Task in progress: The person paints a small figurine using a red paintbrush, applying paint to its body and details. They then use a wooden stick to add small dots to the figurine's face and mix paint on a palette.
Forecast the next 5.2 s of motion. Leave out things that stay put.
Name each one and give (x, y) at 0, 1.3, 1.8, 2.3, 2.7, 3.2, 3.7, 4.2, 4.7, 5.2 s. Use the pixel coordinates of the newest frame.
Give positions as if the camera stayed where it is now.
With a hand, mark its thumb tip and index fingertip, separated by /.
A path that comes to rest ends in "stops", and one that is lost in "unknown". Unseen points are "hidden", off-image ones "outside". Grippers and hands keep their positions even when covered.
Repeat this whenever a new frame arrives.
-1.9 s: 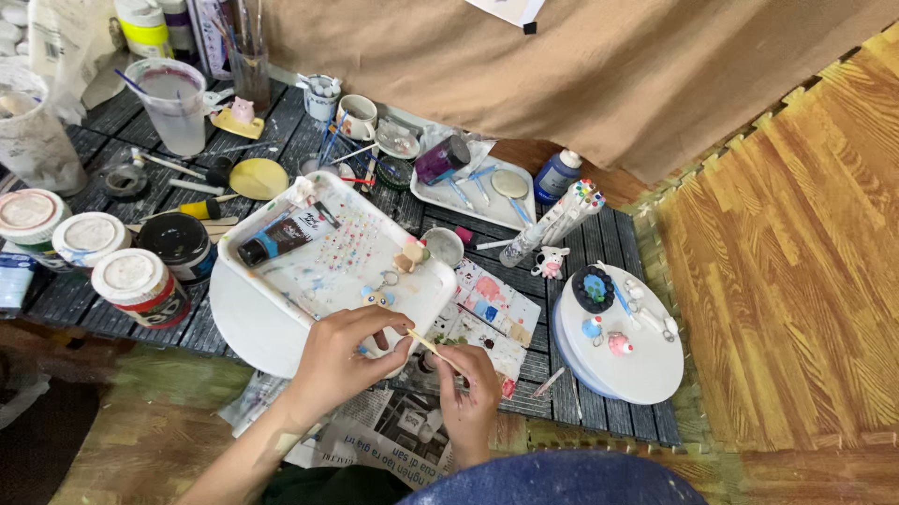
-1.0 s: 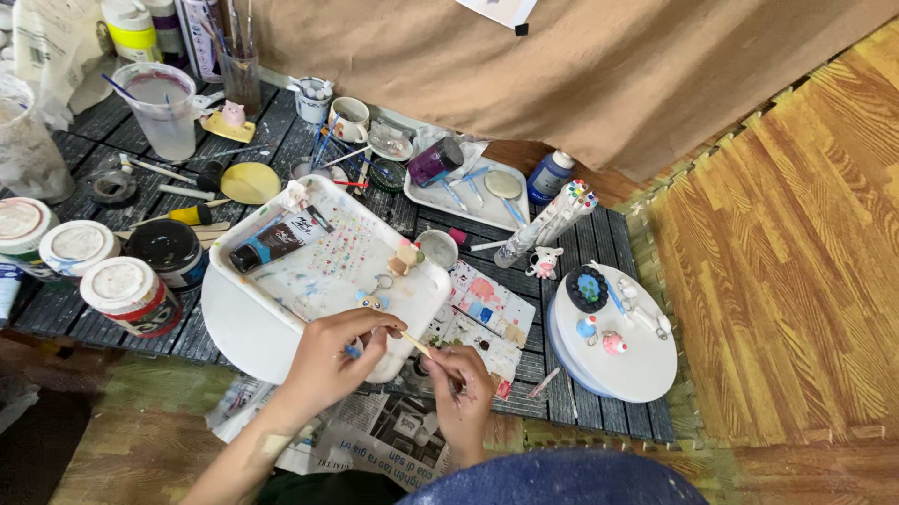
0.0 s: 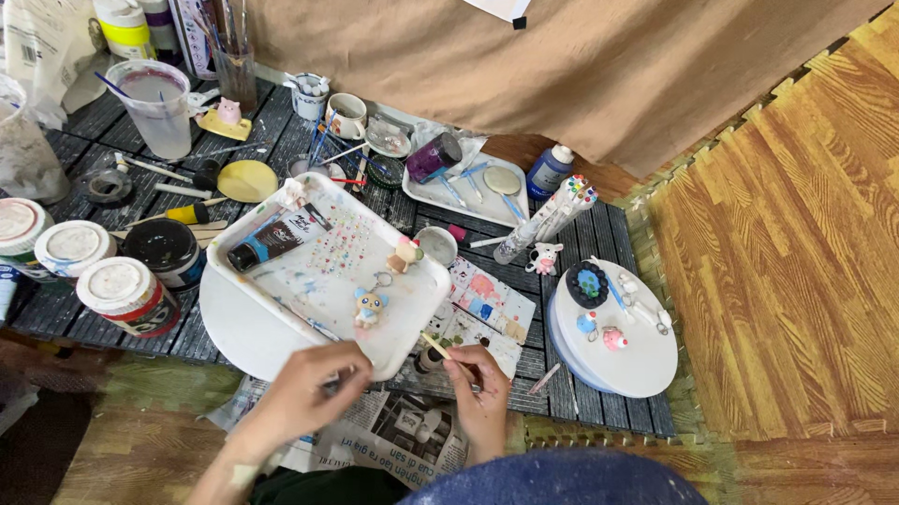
left hand: (368, 378)/(369, 377) (394, 349)/(392, 340) (364, 331)/(367, 328) (392, 346)/(391, 335) (364, 334)/(364, 332) (395, 362)/(396, 344) (393, 366)/(380, 361) (358, 338)/(357, 337) (399, 357)/(404, 343) (396, 355)/(396, 343)

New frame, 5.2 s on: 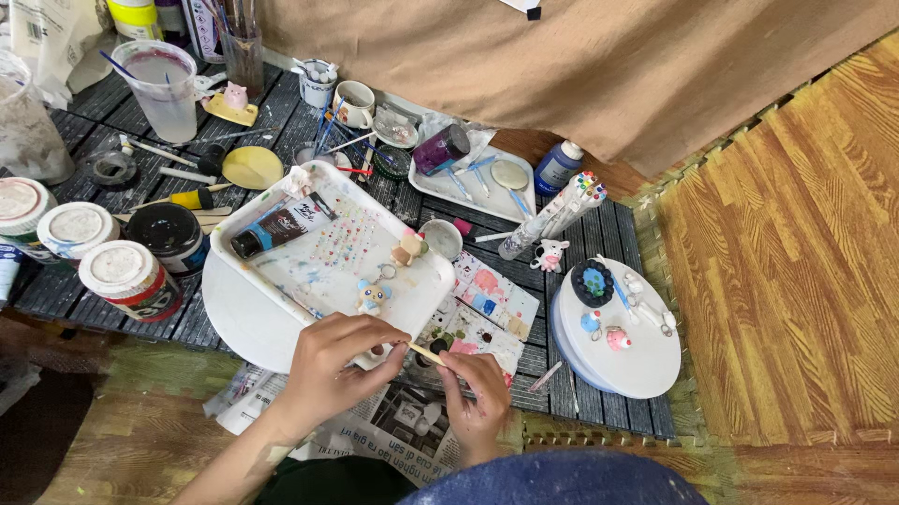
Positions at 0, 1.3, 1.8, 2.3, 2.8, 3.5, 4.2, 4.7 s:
pale wooden dotting stick: (441, 361) (504, 363) (454, 336) (414, 300) (424, 251) stops
small bottle with black top: hidden (431, 350) (423, 351) (415, 352) (407, 353) (447, 385) (478, 402) (435, 379)
left hand: (401, 351)/(401, 338) (340, 341)/(342, 332) (322, 348)/(325, 340) (319, 340)/(319, 344) (311, 356)/(301, 361) (431, 400)/(432, 362) (479, 423)/(479, 396) (442, 393)/(442, 368)
right hand: (438, 365)/(445, 354) (501, 361)/(511, 354) (440, 361)/(458, 323) (381, 320)/(399, 295) (406, 350)/(415, 330) (443, 378)/(463, 378) (505, 368)/(509, 397) (493, 342)/(490, 344)

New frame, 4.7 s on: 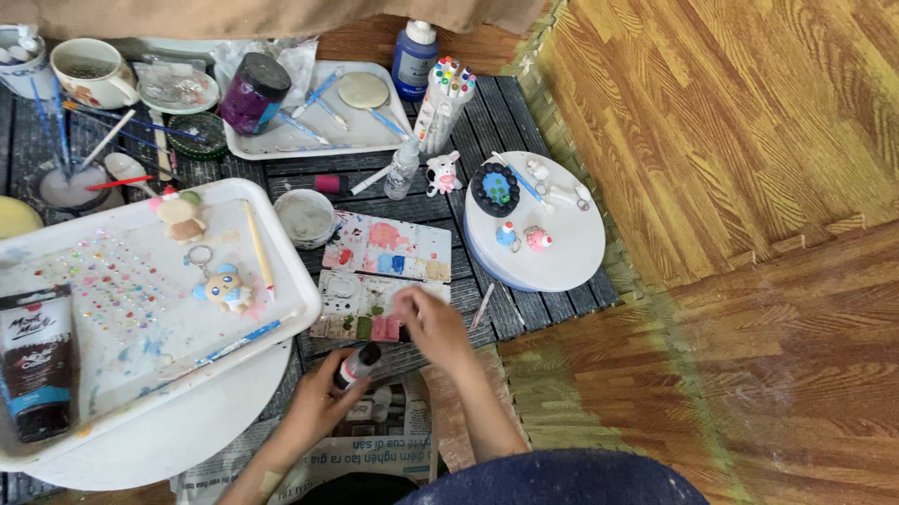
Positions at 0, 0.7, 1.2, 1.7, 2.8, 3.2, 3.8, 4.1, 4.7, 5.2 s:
small bottle with black top: (355, 366) (364, 372) (360, 358) (360, 356) (374, 355) stops
left hand: (367, 382)/(357, 352) (353, 376)/(354, 347) (360, 358)/(352, 341) (366, 360)/(351, 341) (368, 356)/(355, 342) (366, 358)/(356, 339) (370, 357)/(356, 337) (371, 357)/(356, 341) (363, 364)/(355, 344) (371, 353)/(354, 343)
right hand: (400, 305)/(399, 305) (372, 257)/(372, 252) (370, 264)/(373, 254) (369, 271)/(373, 258) (377, 267)/(378, 261) (383, 260)/(376, 257) (376, 256)/(365, 252) (379, 260)/(369, 251) (382, 260)/(375, 249) (374, 263)/(367, 259)

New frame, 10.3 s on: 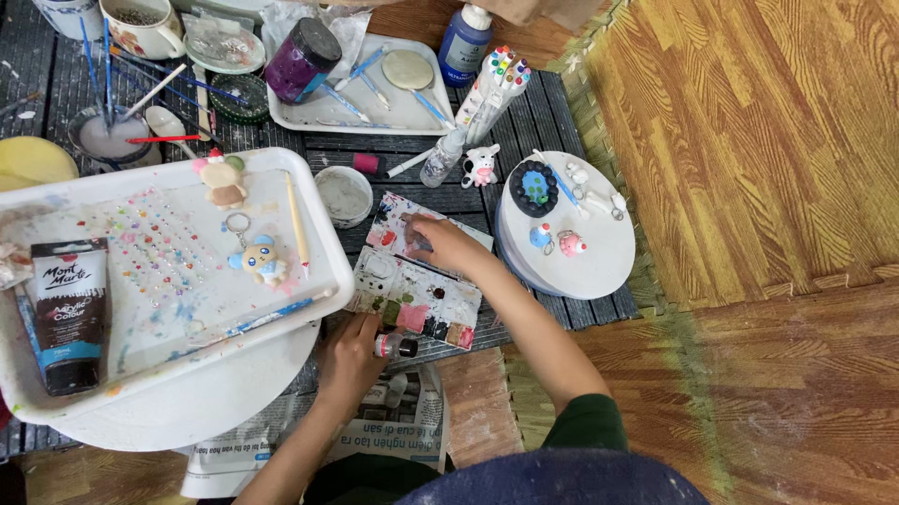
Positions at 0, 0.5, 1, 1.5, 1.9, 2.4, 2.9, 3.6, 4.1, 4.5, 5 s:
left hand: (381, 350)/(378, 322) (386, 341)/(378, 321) (387, 343)/(377, 323) (390, 340)/(377, 322) (381, 345)/(377, 318) (381, 345)/(376, 319) (390, 334)/(373, 320) (392, 332)/(371, 332) (390, 338)/(372, 332) (392, 335)/(371, 331) (386, 342)/(373, 330)
right hand: (409, 255)/(407, 232) (416, 258)/(416, 255) (418, 258)/(413, 251) (416, 254)/(416, 247) (416, 250)/(416, 244) (438, 246)/(438, 234) (487, 261)/(493, 258) (464, 258)/(467, 256) (427, 252)/(425, 238) (412, 267)/(414, 231) (419, 265)/(418, 226)

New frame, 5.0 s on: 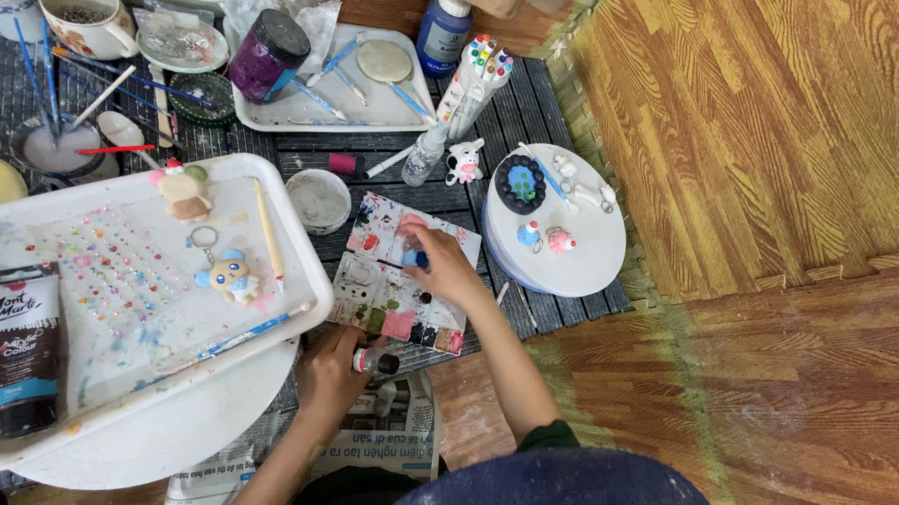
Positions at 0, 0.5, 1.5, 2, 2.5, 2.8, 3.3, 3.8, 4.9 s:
small bottle with black top: (374, 362) (373, 362) (376, 361) (375, 361) (375, 360) (377, 360) (375, 361) (365, 364) (319, 242)
paint-stained white folding palette: (405, 272) (404, 271) (405, 272) (404, 271) (406, 272) (406, 274) (406, 275) (407, 275) (414, 294)
large white plastic tray: (149, 295) (149, 295) (149, 295) (149, 295) (149, 295) (149, 295) (149, 295) (149, 295) (137, 266)
left hand: (374, 351)/(360, 340) (378, 343)/(359, 339) (376, 350)/(361, 339) (377, 346)/(360, 340) (369, 359)/(360, 336) (377, 349)/(360, 341) (377, 347)/(358, 341) (377, 344)/(360, 340) (337, 253)/(309, 220)
right hand: (405, 269)/(403, 229) (409, 263)/(412, 238) (360, 264)/(355, 213) (357, 246)/(356, 211) (362, 237)/(360, 202) (363, 240)/(360, 205) (359, 242)/(359, 240) (362, 241)/(363, 235) (512, 308)/(519, 304)

